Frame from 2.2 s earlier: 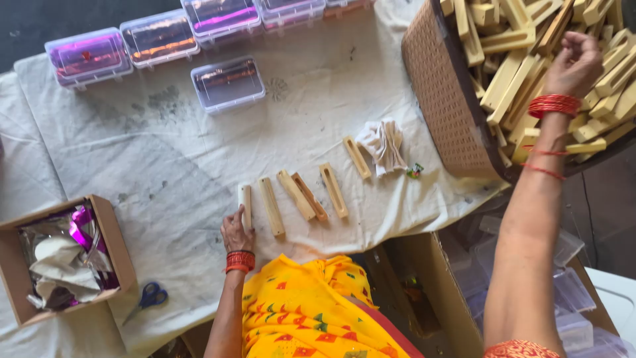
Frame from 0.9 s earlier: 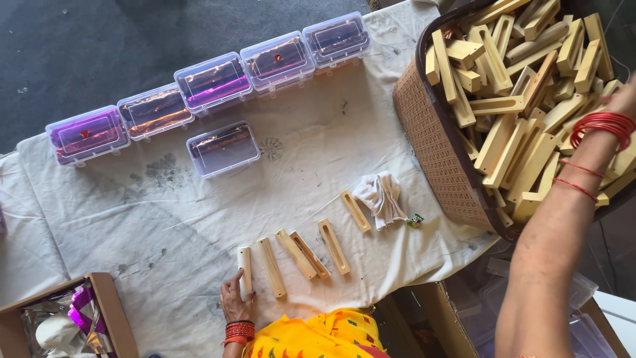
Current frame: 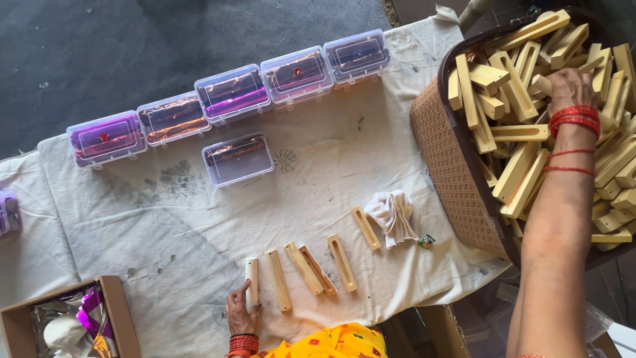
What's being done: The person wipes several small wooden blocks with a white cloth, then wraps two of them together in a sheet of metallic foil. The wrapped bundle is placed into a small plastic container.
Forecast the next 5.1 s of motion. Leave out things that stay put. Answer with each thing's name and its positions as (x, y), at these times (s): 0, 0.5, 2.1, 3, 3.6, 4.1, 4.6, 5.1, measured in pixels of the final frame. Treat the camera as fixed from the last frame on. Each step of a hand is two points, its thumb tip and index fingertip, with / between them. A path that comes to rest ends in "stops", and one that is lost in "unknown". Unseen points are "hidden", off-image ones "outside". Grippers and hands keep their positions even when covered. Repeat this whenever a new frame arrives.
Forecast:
whitish wooden block: (252, 281) (252, 281) (252, 281) (252, 281) (257, 293) (260, 298) (265, 301) (295, 291)
left hand: (258, 307)/(246, 280) (259, 303)/(247, 277) (262, 308)/(250, 282) (261, 296)/(251, 275) (262, 297)/(259, 283) (263, 306)/(261, 290) (269, 307)/(267, 294) (302, 302)/(298, 282)
right hand: (558, 101)/(549, 82) (625, 74)/(634, 76) unknown

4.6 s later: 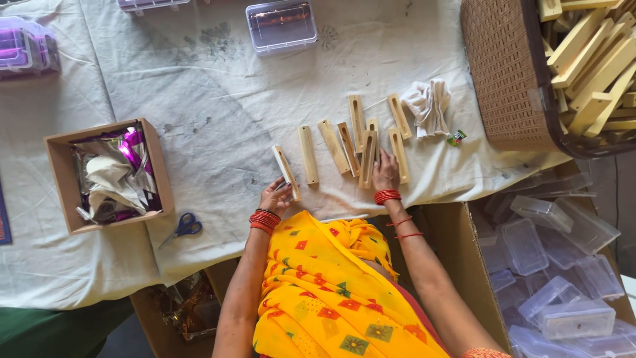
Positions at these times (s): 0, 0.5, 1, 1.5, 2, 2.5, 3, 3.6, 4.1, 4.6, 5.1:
whitish wooden block: (286, 173) (319, 153) (309, 148) (318, 150) (321, 144) (322, 146) (333, 156) (283, 160) (260, 159) stops
slotted wooden block: (373, 137) (364, 124) (319, 146) (324, 150) (328, 143) (331, 145) (341, 157) (292, 160) (295, 158) (303, 158) (309, 146)
slotted wooden block: (399, 156) (399, 156) (399, 156) (399, 156) (399, 156) (399, 156) (399, 156) (387, 152) (351, 156) (323, 156) (310, 150)
left hand: (288, 185)/(286, 176) (322, 171)/(320, 157) (319, 166)/(316, 151) (322, 169)/(319, 151) (328, 162)/(324, 145) (332, 171)/(322, 146) (331, 180)/(323, 153) (291, 178)/(278, 167) (302, 170)/(285, 157) (312, 160)/(306, 156) (324, 157)/(320, 148)
right hand: (376, 160)/(382, 146) (371, 144)/(376, 129) (331, 178)/(332, 151) (328, 190)/(338, 147) (335, 183)/(339, 144) (336, 183)/(338, 158) (356, 155)/(361, 126) (385, 166)/(396, 154) (363, 158)/(348, 156) (327, 169)/(326, 156) (321, 164)/(325, 146)

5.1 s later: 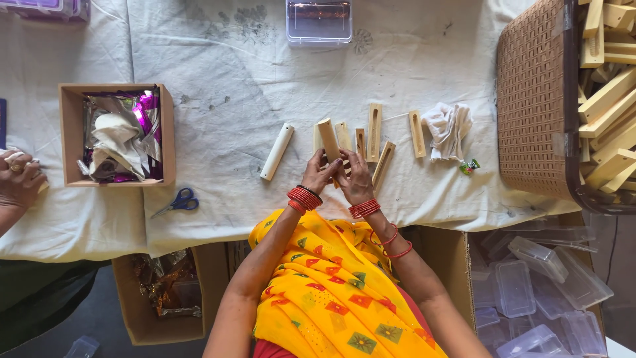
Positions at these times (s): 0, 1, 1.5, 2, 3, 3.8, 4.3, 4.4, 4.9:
whitish wooden block: (277, 152) (277, 152) (277, 152) (277, 152) (277, 144) (427, 133) stops
slotted wooden block: (327, 147) (339, 155) (336, 171) (345, 164) (231, 207) (290, 153) (325, 132) stops
slotted wooden block: (333, 150) (340, 153) (336, 167) (345, 160) (229, 204) (291, 150) (327, 128) (326, 127) (337, 134)
white cloth: (448, 130) (448, 130) (448, 130) (448, 130) (448, 130) (470, 112) (492, 108) (489, 107) (325, 156)
left hand: (338, 161)/(336, 151) (334, 167)/(330, 143) (335, 174)/(342, 158) (348, 163)/(356, 164) (236, 208)/(240, 207) (293, 160)/(288, 151) (329, 147)/(317, 139) (327, 143)/(317, 138) (324, 138)/(338, 137)
right hand: (335, 167)/(341, 150) (349, 152)/(352, 129) (359, 156)/(358, 137) (368, 129)/(359, 125) (286, 170)/(271, 156) (447, 128)/(449, 122) (492, 111)/(504, 102) (492, 111)/(513, 97) (331, 174)/(317, 162)

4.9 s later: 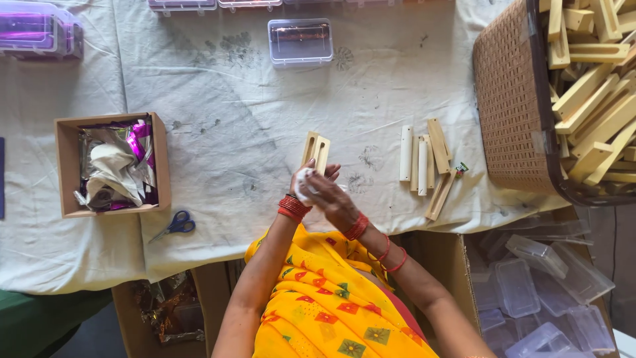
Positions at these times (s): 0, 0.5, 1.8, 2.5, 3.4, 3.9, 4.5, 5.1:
slotted wooden block: (321, 159) (321, 165) (303, 151) (312, 175) (306, 168) (304, 165) (301, 153) (312, 159)
white cloth: (305, 185) (312, 168) (283, 171) (311, 142) (302, 168) (303, 167) (284, 180) (288, 172)
left hand: (313, 160)/(326, 157) (309, 162)/(327, 155) (287, 152)/(294, 133) (297, 156)/(313, 149) (285, 154)/(312, 150) (312, 172)/(304, 154) (289, 159)/(297, 152) (306, 162)/(309, 152)
right hand: (321, 195)/(306, 185) (326, 180)/(310, 166) (306, 180)/(291, 166) (323, 151)/(311, 137) (315, 175)/(302, 162) (320, 172)/(309, 162) (304, 184)/(295, 168) (316, 180)/(304, 161)

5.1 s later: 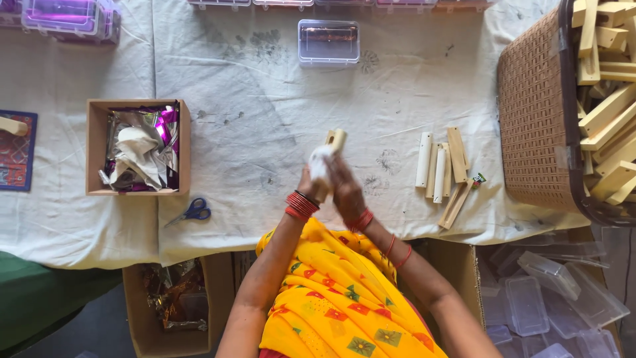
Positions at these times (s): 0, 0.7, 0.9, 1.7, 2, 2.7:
white cloth: (320, 164) (343, 139) (334, 146) (317, 178) (325, 168) (311, 189)
left hand: (325, 162)/(328, 152) (314, 152)/(341, 153) (325, 156)/(335, 151) (314, 160)/(322, 145) (321, 160)/(328, 148) (290, 145)/(325, 140)
right hand: (336, 179)/(326, 159) (347, 161)/(345, 136) (340, 169)/(341, 149) (336, 182)/(323, 162) (335, 171)/(335, 147) (331, 186)/(318, 167)

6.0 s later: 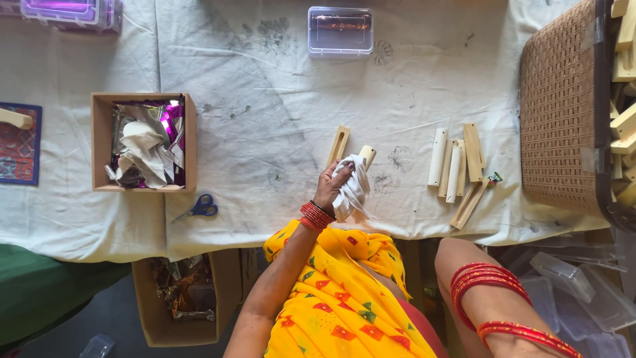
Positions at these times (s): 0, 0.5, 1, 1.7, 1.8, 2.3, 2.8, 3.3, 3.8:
slotted wooden block: (361, 167) (361, 163) (344, 162) (341, 181) (339, 179) (342, 177) (337, 166) (332, 150) (329, 144)
white cloth: (351, 187) (350, 187) (331, 176) (350, 137) (351, 134) (355, 123) (341, 134) (338, 129) (363, 143)
left hand: (349, 168)/(351, 162) (345, 166)/(351, 165) (298, 160)/(340, 157) (313, 152)/(347, 150) (310, 150)/(349, 148) (322, 154)/(354, 149) (332, 150)/(342, 134) (332, 133)/(332, 108) (330, 139)/(331, 112)

